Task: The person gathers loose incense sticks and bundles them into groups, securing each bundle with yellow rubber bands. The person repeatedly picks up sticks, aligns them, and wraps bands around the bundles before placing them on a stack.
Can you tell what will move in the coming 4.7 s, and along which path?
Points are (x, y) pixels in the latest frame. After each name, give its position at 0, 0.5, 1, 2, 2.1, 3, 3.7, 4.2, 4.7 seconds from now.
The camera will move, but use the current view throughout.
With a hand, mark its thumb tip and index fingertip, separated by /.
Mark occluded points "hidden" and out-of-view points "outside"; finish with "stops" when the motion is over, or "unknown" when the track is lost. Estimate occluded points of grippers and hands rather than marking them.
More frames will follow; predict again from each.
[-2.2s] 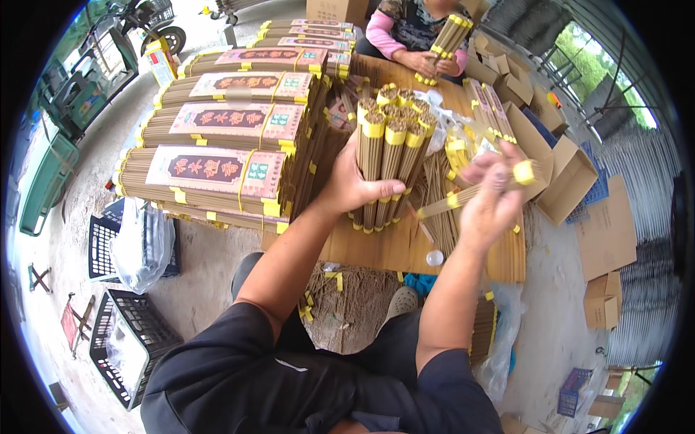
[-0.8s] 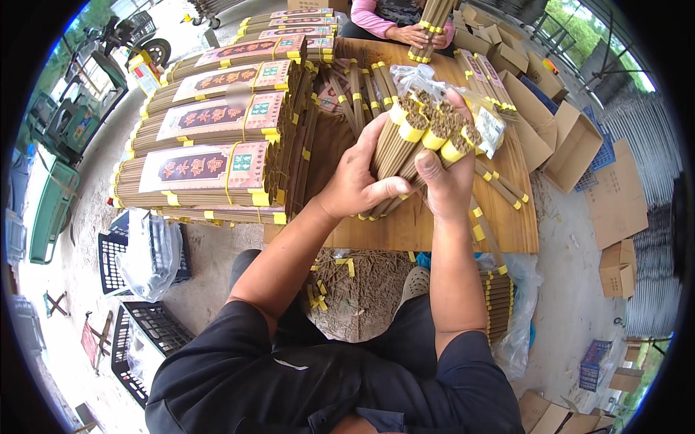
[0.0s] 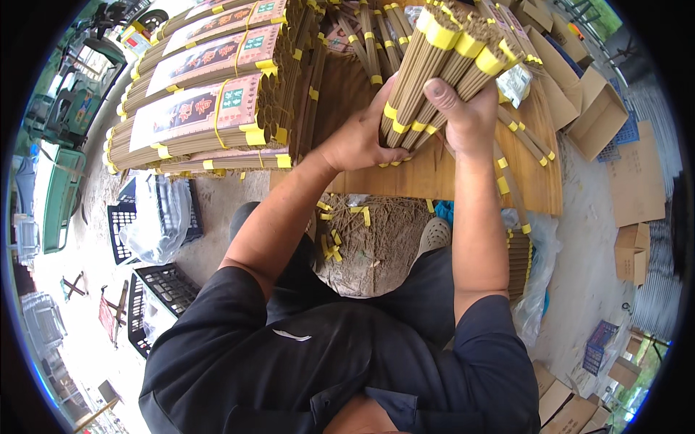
large bunch of yellow-taped incense sticks: (437, 87) (439, 85) (443, 81) (448, 89) (447, 89) (434, 92) (462, 73) (437, 88) (454, 87)
left hand: (406, 158)/(398, 73) (407, 153)/(402, 71) (439, 149)/(398, 49) (451, 136)/(418, 45) (450, 137)/(419, 45) (433, 153)/(406, 57) (436, 162)/(409, 66) (439, 153)/(393, 51) (464, 132)/(414, 25)
right hand: (430, 82)/(436, 52) (438, 86)/(437, 51) (459, 85)/(464, 24) (489, 93)/(491, 37) (490, 93)/(481, 36) (434, 106)/(445, 46) (460, 96)/(449, 64) (436, 118)/(434, 67) (471, 76)/(509, 23)

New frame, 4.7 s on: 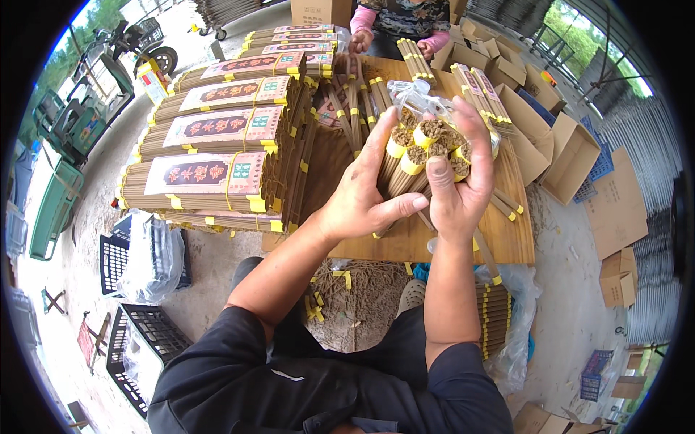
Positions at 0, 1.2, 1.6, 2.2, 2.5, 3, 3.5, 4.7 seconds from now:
large bunch of yellow-taped incense sticks: (415, 168) (406, 178) (403, 173) (412, 162) (409, 157) (410, 158) (378, 194) (370, 291)
left hand: (424, 204)/(387, 113) (393, 149)/(393, 110) (388, 146)/(384, 104) (417, 212)/(390, 133) (413, 206)/(385, 128) (407, 216)/(385, 140) (393, 181)/(388, 177) (382, 324)/(374, 249)
right hand: (425, 161)/(460, 109) (401, 182)/(431, 124) (400, 167)/(437, 116) (443, 150)/(431, 123) (428, 161)/(432, 113) (402, 174)/(408, 133) (394, 155)/(396, 155) (396, 295)/(380, 261)

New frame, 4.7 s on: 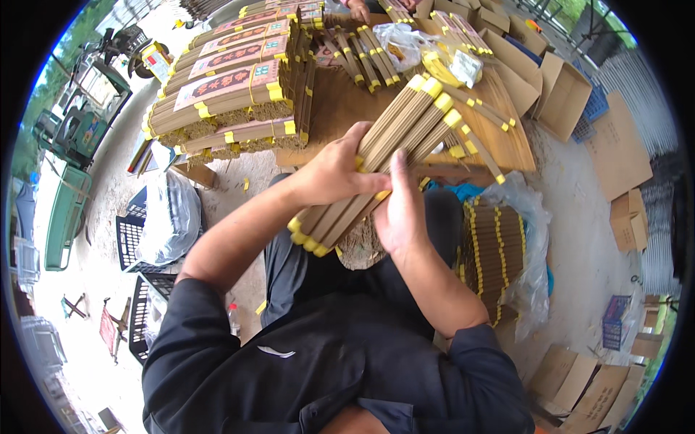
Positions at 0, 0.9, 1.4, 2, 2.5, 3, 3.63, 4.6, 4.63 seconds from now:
large bunch of yellow-taped incense sticks: (378, 161) (346, 269) (354, 280) (346, 293) (338, 283) (336, 265) (342, 274) (336, 287) (336, 287)
left hand: (393, 185)/(376, 127) (348, 288)/(351, 255) (351, 303)/(358, 264) (355, 316)/(366, 280) (363, 297)/(375, 289) (360, 271)/(371, 268) (357, 289)/(365, 274) (327, 316)/(362, 272) (327, 316)/(362, 271)
right hand: (400, 152)/(384, 141) (409, 249)/(410, 264) (447, 228)/(425, 201) (406, 255)/(391, 257) (422, 101)/(421, 112) (394, 53)/(396, 51) (427, 99)/(427, 100) (384, 263)/(386, 253) (395, 259)/(396, 251)

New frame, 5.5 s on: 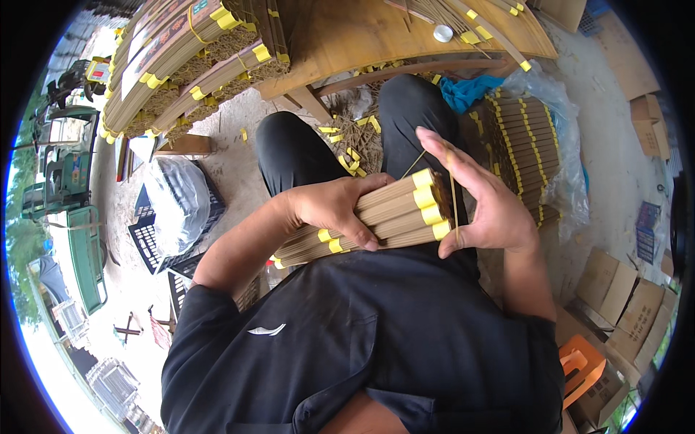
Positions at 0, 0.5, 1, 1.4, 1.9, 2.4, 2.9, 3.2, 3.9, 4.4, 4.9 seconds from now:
large bunch of yellow-taped incense sticks: (367, 220) (332, 161) (361, 88) (364, 72) (366, 51) (356, 51) stops
yellow rubber band: (452, 193) (380, 89) (327, 33) (337, 15) (342, 6) (334, 7) (332, 6) (332, 5) (339, 4) stops
left hand: (374, 253)/(400, 195) (353, 145)/(368, 130) (331, 20)/(342, 26) (333, 40)/(360, 46) (366, 88)/(371, 81) (354, 98)/(345, 82) (362, 101)/(344, 77) (379, 116)/(346, 76) (357, 97)/(348, 83) (356, 85)/(358, 79) (341, 79)/(337, 76)
right hand: (440, 257)/(429, 142) (431, 142)/(425, 127) (374, 119)/(364, 100) (366, 109)/(363, 91) (399, 73)/(391, 69) (378, 118)/(375, 81) (373, 122)/(389, 89) (376, 122)/(393, 85) (391, 94)/(390, 82) (383, 88)/(385, 75) (377, 97)/(382, 72)

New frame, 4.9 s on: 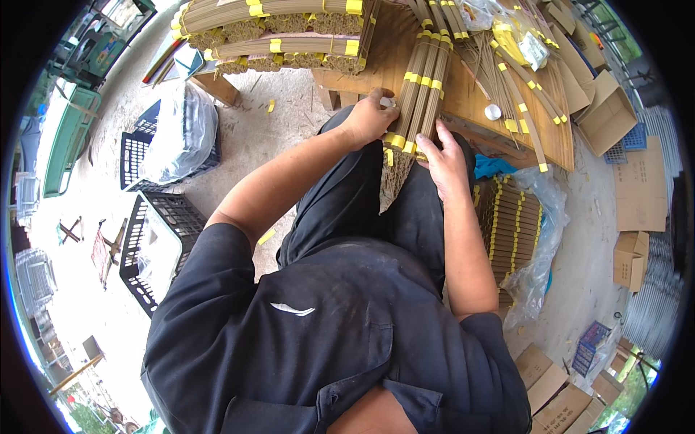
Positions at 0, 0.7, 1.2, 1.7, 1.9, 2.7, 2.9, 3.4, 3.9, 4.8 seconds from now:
large bunch of yellow-taped incense sticks: (420, 92) (419, 90) (434, 84) (458, 29) (465, 33) (469, 31) (464, 20) (473, 25) (470, 22) (475, 33)
yellow rubber band: (432, 46) (433, 45) (444, 40) (458, 25) (463, 28) (452, 37) (458, 27) (465, 31) (456, 26) (468, 40)
left hand: (396, 106)/(392, 101) (408, 125)/(391, 99) (421, 156)/(405, 86) (436, 95)/(424, 36) (438, 103)/(430, 46) (450, 88)/(441, 47) (453, 82)/(444, 31) (471, 76)/(453, 24) (465, 81)/(448, 27) (463, 85)/(457, 40)
right hand: (418, 136)/(430, 119) (427, 123)/(428, 122) (424, 101)/(438, 94) (443, 43)/(459, 18) (458, 34)/(469, 12) (466, 21)/outside (485, 15)/outside (487, 6)/outside (472, 8)/outside (466, 33)/(489, 3)

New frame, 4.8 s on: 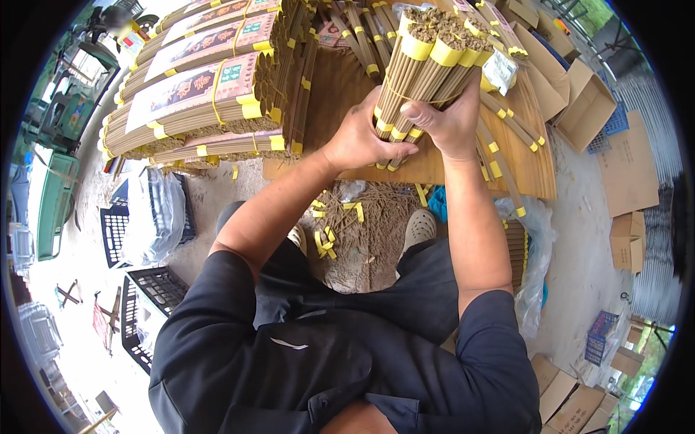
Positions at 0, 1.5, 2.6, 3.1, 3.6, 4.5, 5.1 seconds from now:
large bunch of yellow-taped incense sticks: (424, 87) (436, 91) (439, 92) (435, 89) (421, 87) (416, 96) (424, 84)
yellow rubber band: (415, 99) (415, 110) (420, 118) (414, 91) (399, 97) (406, 111) (422, 90)
left hand: (416, 153)/(405, 93) (433, 141)/(424, 73) (436, 159)/(423, 58) (414, 167)/(400, 92) (397, 172)/(395, 105) (398, 172)/(395, 108) (411, 163)/(403, 105)
right hand: (404, 108)/(438, 41) (430, 101)/(472, 19) (450, 112)/(484, 27) (426, 87)/(455, 44) (417, 98)/(442, 28) (415, 90)/(449, 33) (405, 120)/(405, 70)

